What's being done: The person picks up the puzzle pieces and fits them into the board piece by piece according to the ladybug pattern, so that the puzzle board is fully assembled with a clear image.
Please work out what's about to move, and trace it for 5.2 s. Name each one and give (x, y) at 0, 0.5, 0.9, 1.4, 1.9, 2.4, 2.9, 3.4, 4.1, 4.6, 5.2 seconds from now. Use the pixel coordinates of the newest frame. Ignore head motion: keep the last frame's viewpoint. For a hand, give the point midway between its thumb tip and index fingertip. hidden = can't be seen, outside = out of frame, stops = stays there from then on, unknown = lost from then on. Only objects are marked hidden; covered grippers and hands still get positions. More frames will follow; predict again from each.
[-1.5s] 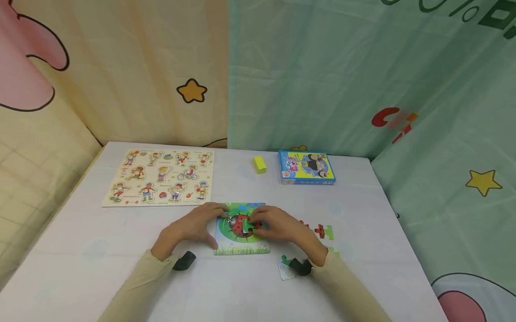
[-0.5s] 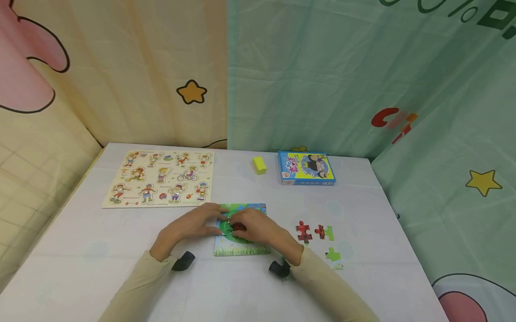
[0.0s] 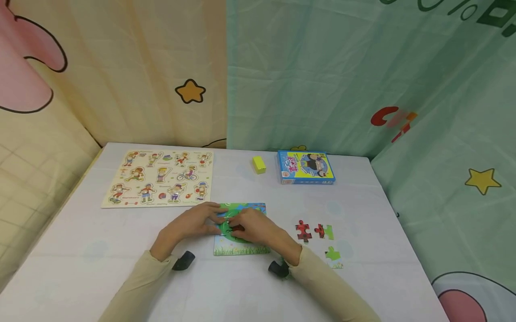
right hand: (229, 236) (227, 235) (227, 233) (227, 234) (227, 234) (227, 235) (228, 235) (227, 234) (239, 231) (272, 230) (302, 232)

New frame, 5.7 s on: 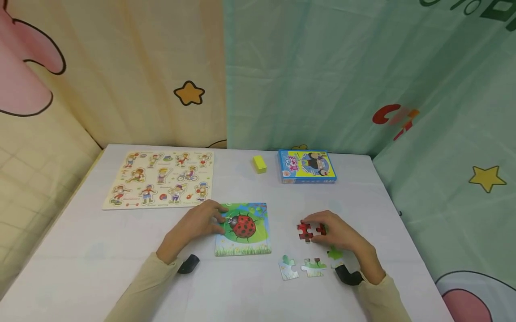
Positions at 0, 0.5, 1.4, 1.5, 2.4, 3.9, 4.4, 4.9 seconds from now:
red spotted puzzle piece: (305, 231) (304, 231) (295, 221) (290, 222) (244, 225) stops
left hand: (222, 231) (222, 230) (222, 231) (223, 231) (226, 229) (229, 230) (232, 229) (233, 228)
right hand: (306, 233) (306, 233) (295, 229) (290, 228) (250, 232) (242, 234) stops

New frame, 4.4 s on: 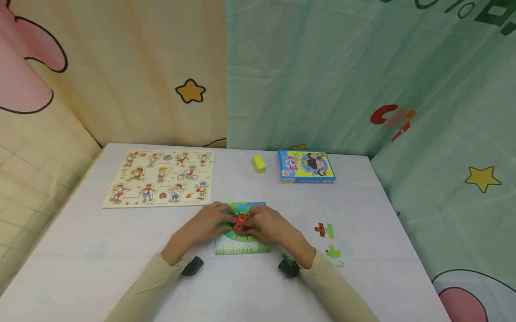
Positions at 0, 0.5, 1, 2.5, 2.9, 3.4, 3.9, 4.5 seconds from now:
red and green puzzle piece: (324, 230) (324, 230) (324, 230) (324, 230) (324, 229) (324, 228) (324, 228) (315, 223)
right hand: (242, 233) (242, 232) (253, 231) (320, 229) (320, 229) (319, 229) (318, 230) (309, 229)

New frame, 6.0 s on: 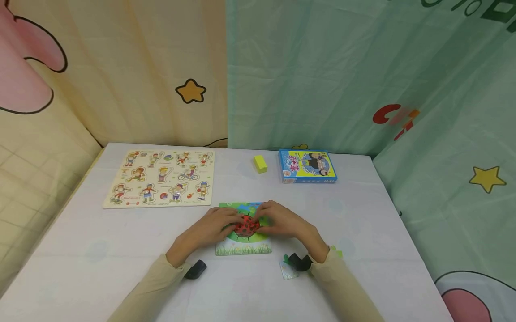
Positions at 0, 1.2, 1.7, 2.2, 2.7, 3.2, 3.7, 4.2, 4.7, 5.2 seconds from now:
right hand: (253, 229) (250, 231) (254, 231) (255, 231) (256, 230) (257, 228) (260, 224) (269, 235) (284, 262) (287, 270)

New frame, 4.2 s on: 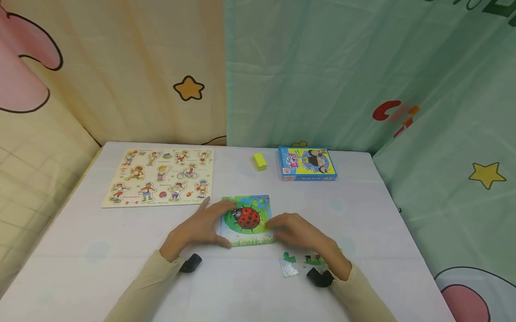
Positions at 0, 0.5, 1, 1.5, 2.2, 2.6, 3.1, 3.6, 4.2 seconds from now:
white and green corner puzzle piece: (289, 265) (289, 265) (289, 265) (288, 264) (275, 249) (258, 237) (239, 233) (233, 234) (232, 234)
right hand: (268, 234) (284, 259) (287, 267) (286, 267) (272, 250) (256, 241) (238, 235) (231, 235) (232, 238)

